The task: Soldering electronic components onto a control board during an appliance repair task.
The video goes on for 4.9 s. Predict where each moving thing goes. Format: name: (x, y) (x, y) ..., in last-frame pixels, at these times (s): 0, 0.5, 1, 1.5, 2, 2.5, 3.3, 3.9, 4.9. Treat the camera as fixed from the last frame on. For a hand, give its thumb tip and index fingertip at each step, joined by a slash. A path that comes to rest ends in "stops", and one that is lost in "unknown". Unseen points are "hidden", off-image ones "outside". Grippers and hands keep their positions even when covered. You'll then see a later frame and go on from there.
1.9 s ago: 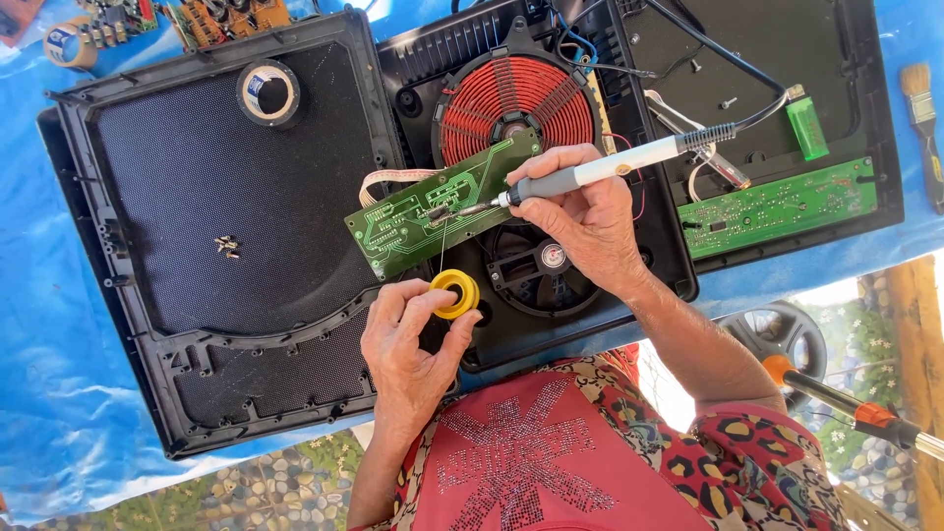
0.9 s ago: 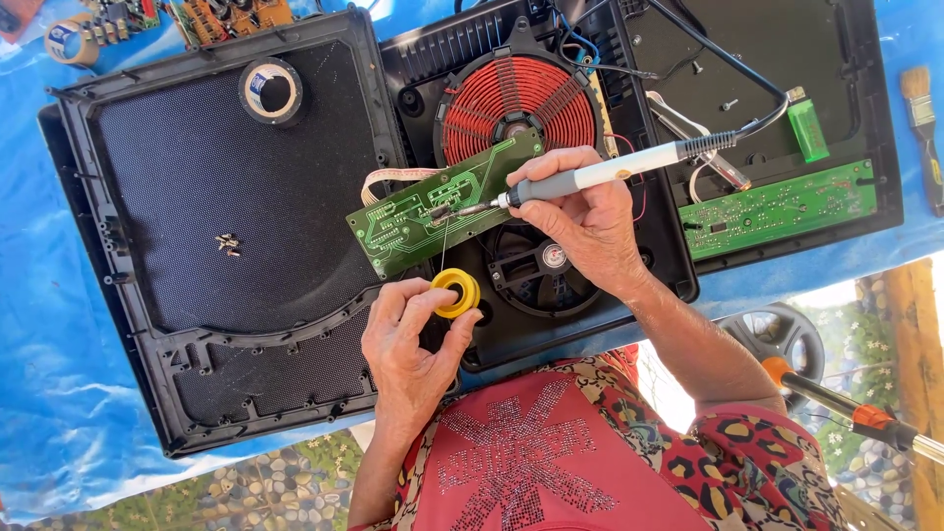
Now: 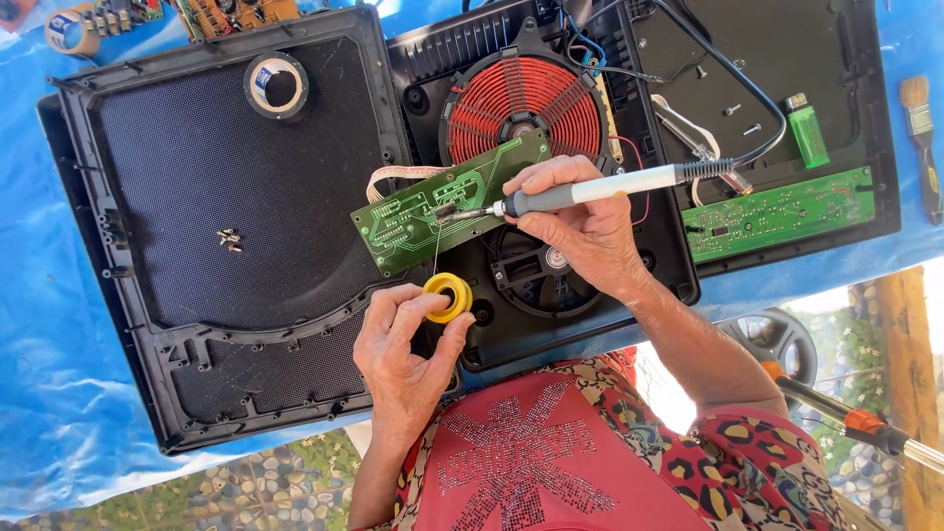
white and gray soldering iron: (593, 189) (588, 197) (593, 196) (692, 141) (722, 117) (720, 127) (603, 101) (598, 91) (555, 145)
yellow solder wire spool: (445, 298) (444, 298) (442, 301) (495, 297) (510, 282) (499, 278) (387, 284) (396, 251) (258, 273)
left hand: (467, 313)/(443, 300) (465, 313)/(441, 300) (463, 315)/(440, 302) (512, 318)/(491, 297) (523, 304)/(509, 281) (515, 299)/(500, 279) (396, 298)/(387, 288) (406, 270)/(399, 239) (289, 284)/(243, 274)
right hand: (521, 220)/(529, 189) (517, 226)/(522, 197) (528, 219)/(528, 193) (659, 142)/(632, 141) (679, 125)/(670, 107) (662, 137)/(656, 118) (531, 142)/(523, 121) (529, 129)/(531, 105) (534, 156)/(541, 129)

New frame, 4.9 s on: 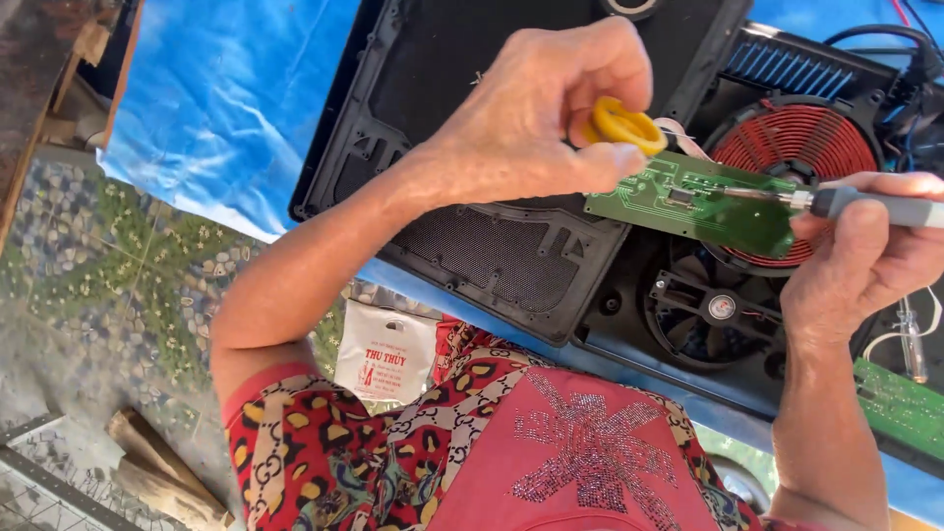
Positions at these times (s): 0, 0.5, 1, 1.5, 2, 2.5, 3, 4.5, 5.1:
white and gray soldering iron: (882, 208) (936, 206) (932, 213) (938, 237) (927, 230) (925, 224) (919, 226) (871, 230) (872, 231)
yellow solder wire spool: (625, 130) (691, 147) (638, 127) (646, 196) (644, 202) (646, 204) (648, 205) (630, 190) (631, 191)
left hand: (631, 159)/(622, 122) (685, 179)/(693, 143) (635, 163)/(645, 127) (634, 221)/(663, 182) (633, 225)/(668, 189) (637, 228)/(668, 191) (644, 228)/(671, 191) (626, 213)/(646, 178) (627, 215)/(648, 179)
right hand: (862, 203)/(867, 186) (877, 197)/(888, 180) (895, 203)/(910, 187) (835, 214)/(857, 191) (824, 203)/(845, 183) (821, 199)/(846, 180) (817, 200)/(845, 182) (787, 203)/(810, 185) (785, 203)/(807, 186)

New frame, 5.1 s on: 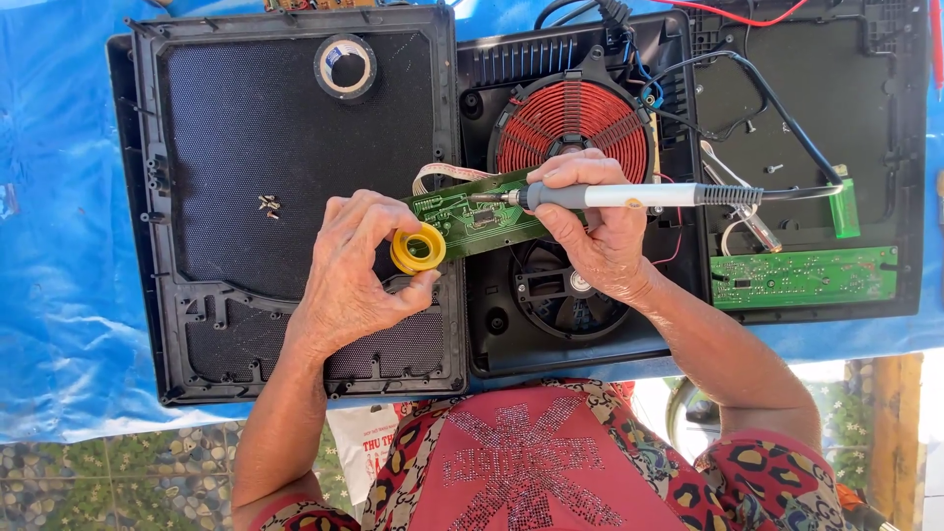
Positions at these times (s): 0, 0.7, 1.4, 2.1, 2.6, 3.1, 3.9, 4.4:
white and gray soldering iron: (612, 195) (617, 197) (615, 197) (618, 197) (605, 202) (599, 205) (593, 212) (597, 205)
yellow solder wire spool: (417, 248) (416, 255) (417, 259) (415, 258) (394, 256) (393, 258) (391, 258) (403, 256)
left hand: (430, 266)/(421, 234) (430, 270)/(420, 244) (433, 276)/(422, 249) (432, 274)/(420, 247) (413, 272)/(400, 243) (412, 275)/(401, 244) (408, 273)/(396, 243) (418, 271)/(406, 240)
right hand: (541, 201)/(549, 180) (547, 202)/(554, 182) (544, 205)/(552, 187) (551, 205)/(557, 185) (537, 211)/(546, 189) (531, 214)/(537, 191) (525, 219)/(531, 196) (530, 212)/(537, 191)

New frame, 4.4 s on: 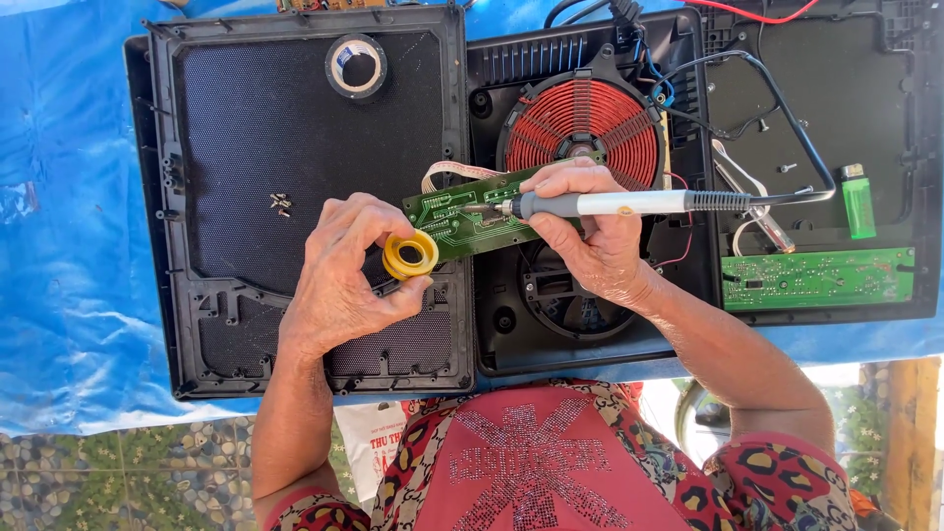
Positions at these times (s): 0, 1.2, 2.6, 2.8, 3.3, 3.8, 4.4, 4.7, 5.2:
white and gray soldering iron: (605, 204) (605, 208) (589, 215) (588, 217) (587, 217) (584, 219) (579, 222) stops
yellow solder wire spool: (410, 254) (395, 257) (391, 267) (390, 266) (389, 264) (386, 266) (383, 267) stops
left hand: (425, 269)/(413, 238) (411, 274)/(402, 240) (408, 282)/(400, 253) (406, 282)/(398, 252) (407, 283)/(398, 249) (403, 283)/(395, 251) (400, 284)/(391, 252) stops
right hand: (538, 211)/(544, 189) (540, 217)/(543, 194) (521, 227)/(529, 204) (520, 227)/(527, 204) (520, 227)/(526, 205) (518, 227)/(524, 205) (511, 231)/(518, 210) stops

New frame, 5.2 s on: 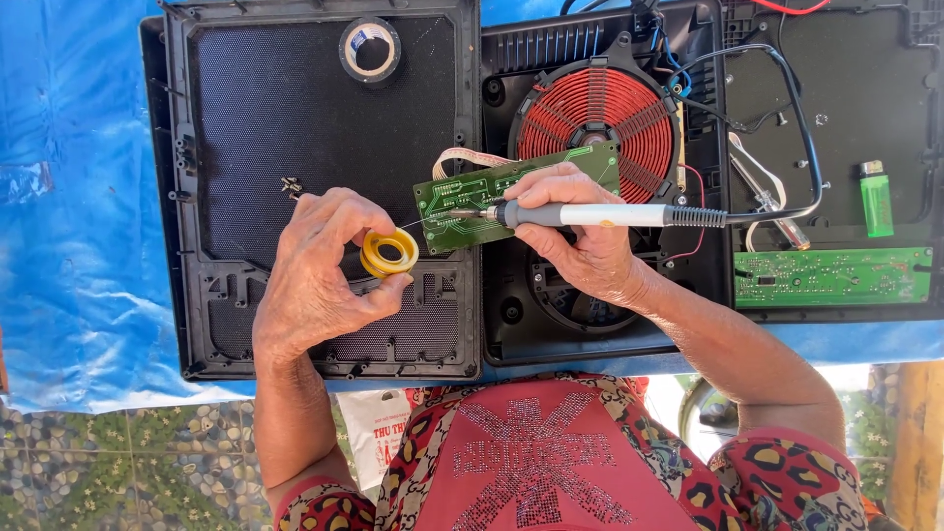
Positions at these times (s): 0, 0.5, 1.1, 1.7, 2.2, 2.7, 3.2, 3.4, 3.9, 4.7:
white and gray soldering iron: (587, 214) (584, 217) (581, 220) (615, 200) (608, 202) (604, 202) (598, 205) (597, 206) (592, 208) (599, 217)
yellow solder wire spool: (388, 252) (384, 255) (379, 259) (408, 263) (409, 258) (404, 260) (400, 261) (398, 261) (393, 263) (387, 268)
left hand: (406, 272)/(398, 238) (402, 271)/(392, 240) (399, 275)/(388, 243) (425, 280)/(417, 249) (428, 275)/(420, 243) (422, 277)/(414, 246) (419, 277)/(411, 247) (416, 278)/(408, 247) (413, 280)/(403, 247) (393, 282)/(387, 245)
right hand: (520, 221)/(526, 200) (514, 225)/(522, 204) (514, 229)/(520, 206) (544, 211)/(546, 196) (538, 213)/(542, 197) (534, 214)/(538, 197) (530, 217)/(535, 197) (529, 218)/(533, 198) (524, 221)/(530, 199) (544, 234)/(546, 206)

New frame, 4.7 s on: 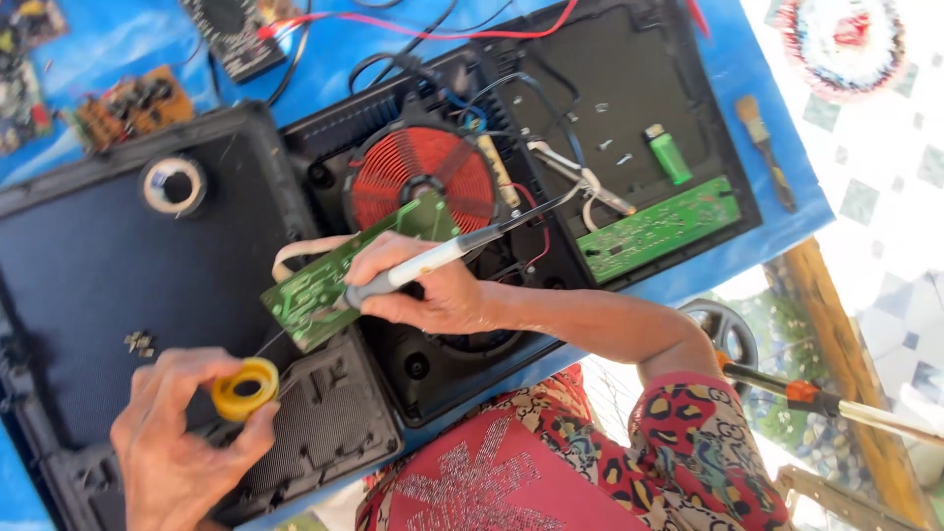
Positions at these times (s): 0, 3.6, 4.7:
white and gray soldering iron: (410, 270) hidden (411, 296)
right hand: (368, 304)/(356, 280) outside/(881, 122) (403, 347)/(353, 321)

